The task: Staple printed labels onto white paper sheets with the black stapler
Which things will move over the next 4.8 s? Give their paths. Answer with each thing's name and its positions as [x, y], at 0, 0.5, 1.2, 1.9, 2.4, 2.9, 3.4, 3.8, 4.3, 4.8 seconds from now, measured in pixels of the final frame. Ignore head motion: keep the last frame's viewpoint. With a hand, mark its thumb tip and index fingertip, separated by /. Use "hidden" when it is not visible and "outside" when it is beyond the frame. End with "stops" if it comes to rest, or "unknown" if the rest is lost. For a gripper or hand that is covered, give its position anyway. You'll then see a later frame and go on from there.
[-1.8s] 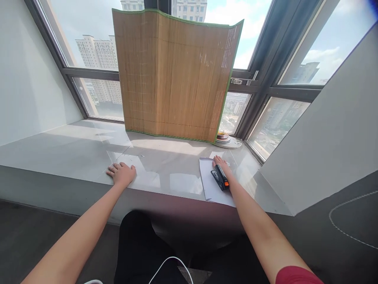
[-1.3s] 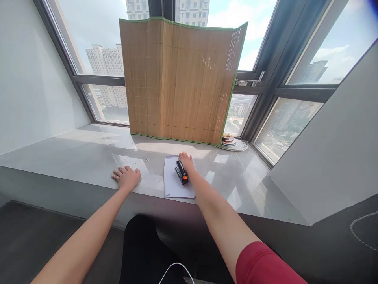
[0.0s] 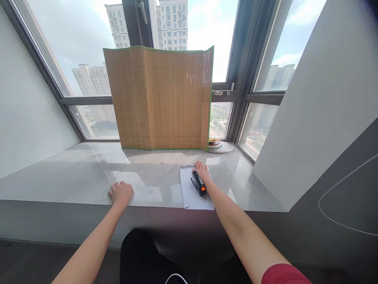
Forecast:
black stapler with orange button: [198, 183] [191, 183] [188, 185] [189, 186] [185, 185] [168, 187] [186, 184] [192, 186] stops
small metal staple strip: hidden hidden hidden hidden hidden [157, 190] [156, 192] [165, 184] [177, 174] [212, 162]
left hand: [128, 186]/[123, 185] [179, 192]/[181, 183] [179, 191]/[180, 185] [180, 192]/[175, 182] [161, 181]/[165, 178] [152, 183]/[160, 178] [153, 182]/[160, 178] [150, 182]/[159, 178] [149, 181]/[157, 180] [153, 181]/[158, 181]
right hand: [195, 170]/[195, 163] [189, 164]/[188, 165] [194, 189]/[190, 182] [201, 182]/[197, 178] [188, 187]/[184, 183] [175, 191]/[167, 190] [179, 188]/[177, 183] [155, 191]/[151, 194] [180, 176]/[178, 171] [215, 164]/[212, 162]

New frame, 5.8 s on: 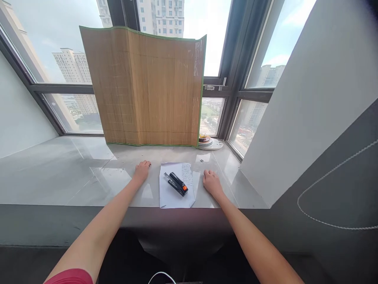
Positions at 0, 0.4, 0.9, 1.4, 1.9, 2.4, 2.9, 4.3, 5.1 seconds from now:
small metal staple strip: hidden [147, 176] [165, 175] [165, 181] [167, 182] hidden hidden hidden hidden
left hand: [147, 168]/[152, 166] [147, 178]/[150, 178] [162, 178]/[166, 176] [164, 180]/[167, 179] [165, 179]/[168, 181] [166, 181]/[170, 182] [168, 184]/[171, 183] [167, 184]/[171, 184] [167, 187]/[169, 181]
right hand: [206, 176]/[205, 178] [206, 177]/[204, 178] [202, 176]/[200, 178] [182, 190]/[179, 182] [182, 190]/[179, 182] [183, 190]/[180, 183] [183, 189]/[180, 182] [184, 186]/[182, 179] [180, 184]/[178, 181]

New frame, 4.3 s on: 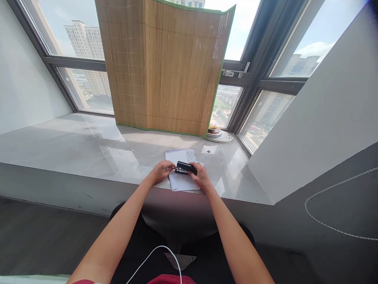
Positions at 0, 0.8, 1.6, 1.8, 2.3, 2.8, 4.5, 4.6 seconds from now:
black stapler with orange button: [186, 168] [183, 170] [213, 174] stops
white paper sheets with writing: [183, 171] [183, 171] [207, 175] stops
left hand: [173, 168]/[176, 168] [172, 171]/[174, 165] [169, 166]/[170, 168] [169, 166]/[170, 168] [144, 161]/[147, 159] [132, 164]/[136, 160] stops
right hand: [189, 172]/[187, 166] [186, 170]/[184, 166] [215, 177]/[217, 172] [222, 172]/[225, 170] [228, 167]/[227, 167] [199, 154]/[203, 149] [218, 160]/[223, 162] unknown

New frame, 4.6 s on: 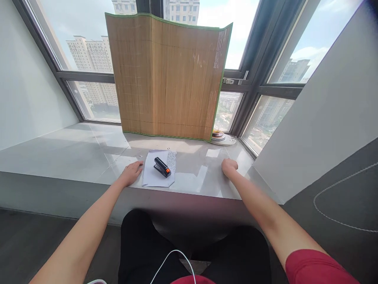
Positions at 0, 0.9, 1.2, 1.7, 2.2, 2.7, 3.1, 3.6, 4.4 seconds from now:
black stapler with orange button: [162, 166] [159, 164] [180, 167] [191, 169] [222, 174] [214, 172] stops
white paper sheets with writing: [159, 169] [159, 169] [178, 170] [189, 172] [191, 171] stops
left hand: [141, 168]/[143, 164] [141, 167]/[143, 164] [141, 167]/[143, 164] [145, 166]/[150, 161] [181, 178]/[183, 171] [181, 178]/[183, 172] [202, 187]/[206, 178] [207, 189]/[210, 178] [208, 190]/[211, 179]

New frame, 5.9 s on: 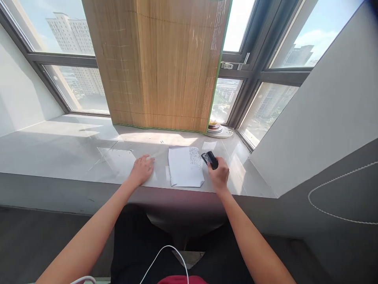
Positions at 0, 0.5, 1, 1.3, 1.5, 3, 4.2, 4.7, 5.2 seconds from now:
black stapler with orange button: [210, 160] [179, 160] [178, 159] [181, 158] [184, 162] [176, 161] [186, 162] stops
small metal staple strip: hidden hidden hidden hidden hidden [155, 169] [213, 150] [215, 144] [215, 144]
left hand: [156, 165]/[157, 161] [150, 165]/[151, 160] [150, 165]/[151, 160] [150, 165]/[150, 160] [150, 165]/[151, 160] [147, 163]/[156, 155] [148, 163]/[155, 158] [161, 156]/[164, 155] [160, 148]/[164, 147]
right hand: [209, 163]/[211, 159] [181, 164]/[181, 161] [180, 164]/[180, 161] [181, 163]/[183, 159] [191, 160]/[189, 163] [181, 166]/[177, 161] [215, 150]/[213, 149] [217, 160]/[215, 157] [217, 160]/[215, 158]

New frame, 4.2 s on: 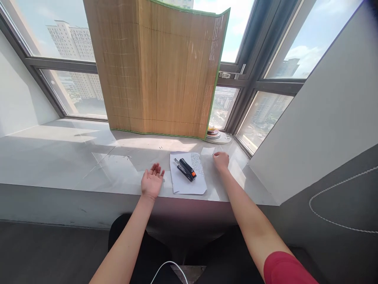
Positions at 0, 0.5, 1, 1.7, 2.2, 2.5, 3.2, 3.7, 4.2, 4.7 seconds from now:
small metal staple strip: hidden hidden [162, 151] [165, 163] [168, 167] [169, 167] [172, 170] [171, 170] hidden hidden
left hand: [148, 169]/[155, 164] [161, 162]/[164, 161] [160, 153]/[163, 152] [166, 165]/[167, 166] [169, 167]/[167, 170] [170, 169]/[171, 166] [172, 171]/[175, 171] stops
right hand: [215, 156]/[213, 155] [217, 166]/[216, 163] [218, 166]/[215, 164] [202, 165]/[200, 166] [188, 174]/[187, 165] [192, 173]/[190, 166] [191, 175]/[188, 168] [191, 175]/[188, 168] [192, 173]/[190, 167] [196, 170]/[193, 165]

